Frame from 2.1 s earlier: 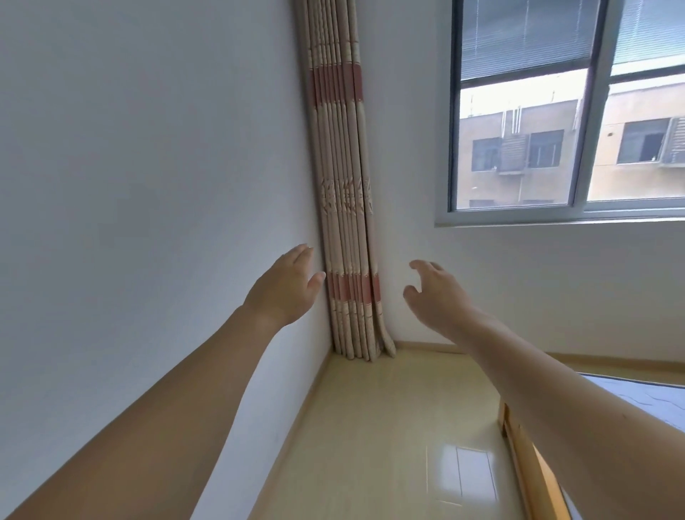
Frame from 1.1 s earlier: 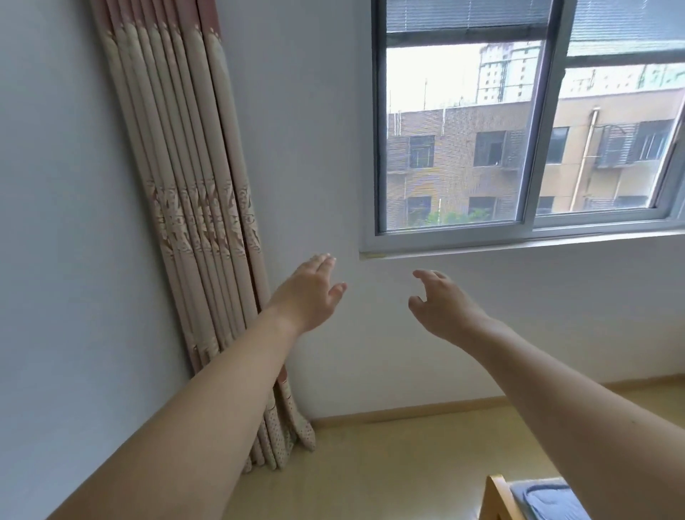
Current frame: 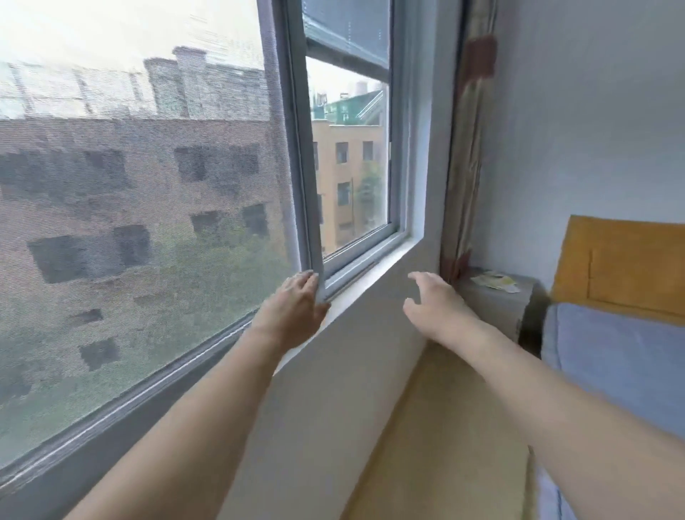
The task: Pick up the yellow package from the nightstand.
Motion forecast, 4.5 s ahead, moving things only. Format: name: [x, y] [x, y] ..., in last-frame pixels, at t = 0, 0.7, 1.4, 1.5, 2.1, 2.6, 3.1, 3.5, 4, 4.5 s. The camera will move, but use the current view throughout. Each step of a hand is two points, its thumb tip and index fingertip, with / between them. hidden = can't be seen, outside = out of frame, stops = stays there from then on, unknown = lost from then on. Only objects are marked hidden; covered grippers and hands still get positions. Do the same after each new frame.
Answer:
yellow packet with white border: hidden hidden [509, 283] [509, 283] [509, 283] [509, 283] [509, 283] [509, 283] [513, 259] [548, 224]
yellow packet with white printed back: hidden hidden [515, 290] [515, 290] [515, 290] [515, 290] [515, 290] [514, 292] [526, 262] [567, 219]
left hand: [327, 297]/[315, 269] [426, 226]/[423, 212] [475, 204]/[474, 197] [482, 207]/[481, 199] [498, 212]/[495, 212] [506, 244]/[502, 246] [511, 277]/[501, 276] [509, 281]/[502, 280] [513, 259]/[512, 260] [548, 223]/[549, 223]
right hand: [408, 297]/[411, 273] [473, 237]/[479, 227] [505, 216]/[511, 210] [513, 218]/[519, 212] [531, 220]/[535, 220] [525, 247]/[528, 247] [518, 287]/[523, 288] [520, 290]/[520, 289] [533, 264]/[532, 264] [580, 219]/[578, 221]

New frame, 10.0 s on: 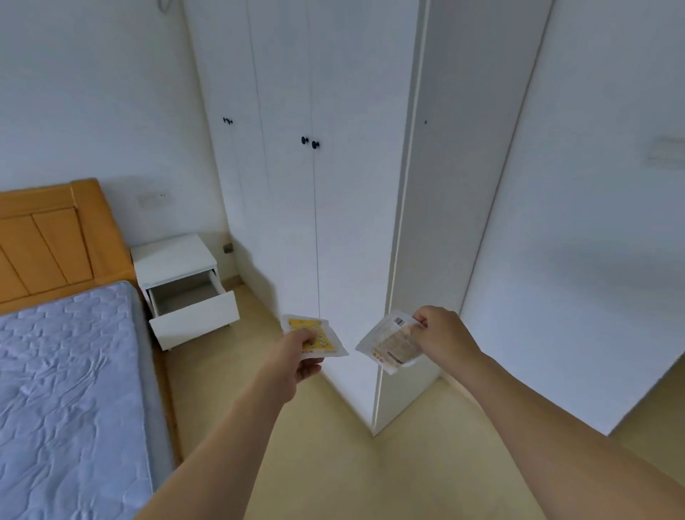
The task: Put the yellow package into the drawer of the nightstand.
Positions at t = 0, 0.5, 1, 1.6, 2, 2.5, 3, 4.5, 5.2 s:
yellow packet with white border: [312, 337] [250, 266] [183, 236] [158, 231] [170, 249] [195, 296] [199, 302] stops
yellow packet with white printed back: [392, 342] [299, 270] [225, 231] [197, 227] [194, 241] [205, 281] [208, 289] [215, 303] [212, 297]
left hand: [315, 335]/[315, 337] [249, 266]/[250, 268] [186, 235]/[181, 237] [155, 229]/[155, 230] [168, 248]/[168, 249] [191, 295]/[190, 297] [195, 303]/[194, 302] [204, 297]/[204, 295] [196, 289]/[201, 289]
right hand: [420, 327]/[413, 334] [309, 248]/[308, 254] [236, 213]/[236, 217] [200, 212]/[201, 215] [198, 229]/[197, 228] [207, 271]/[205, 274] [208, 282]/[205, 282] [214, 302]/[216, 299] [208, 297]/[210, 294]

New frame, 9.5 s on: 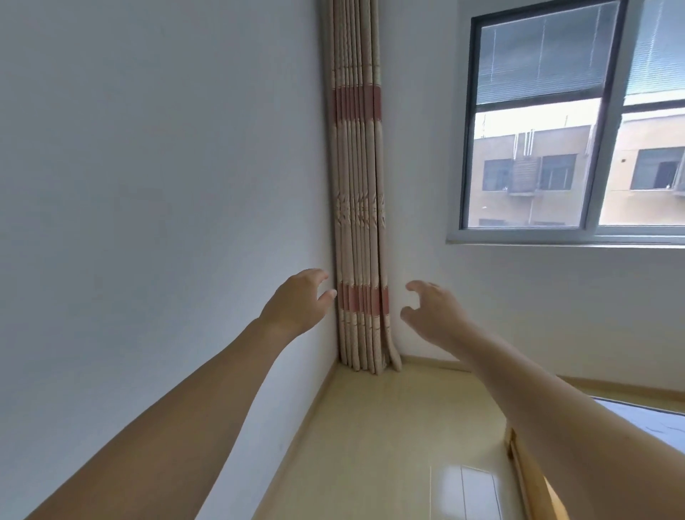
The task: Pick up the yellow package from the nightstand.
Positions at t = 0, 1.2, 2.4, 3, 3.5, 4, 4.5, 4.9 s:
left hand: [333, 289]/[328, 275] [446, 226]/[446, 220] [623, 217]/[630, 214] outside outside outside outside outside
right hand: [408, 305]/[406, 295] [474, 230]/[481, 223] [641, 228]/[655, 227] outside outside outside outside outside

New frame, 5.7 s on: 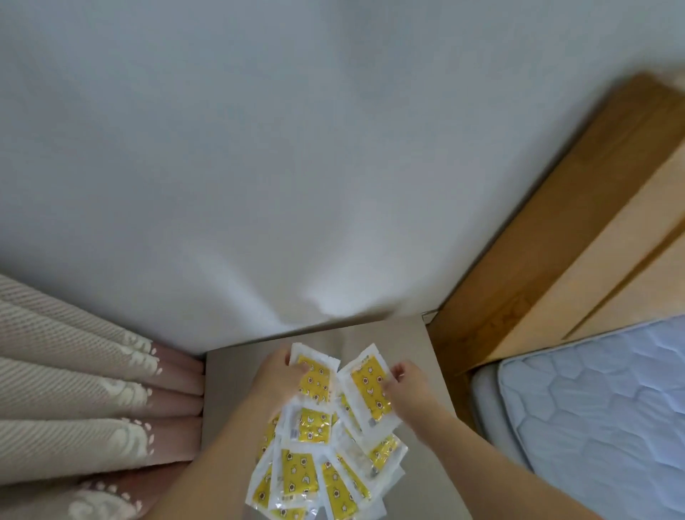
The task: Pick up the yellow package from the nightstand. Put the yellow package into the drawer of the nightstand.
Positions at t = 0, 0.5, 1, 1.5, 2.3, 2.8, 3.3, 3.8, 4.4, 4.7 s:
yellow packet with white border: [314, 377] [624, 374] hidden hidden hidden hidden hidden hidden hidden hidden
yellow packet with white border: [370, 388] outside hidden hidden hidden hidden hidden hidden hidden hidden
left hand: [305, 364]/[309, 364] [581, 345]/[569, 338] unknown
right hand: [383, 377]/[385, 380] outside unknown

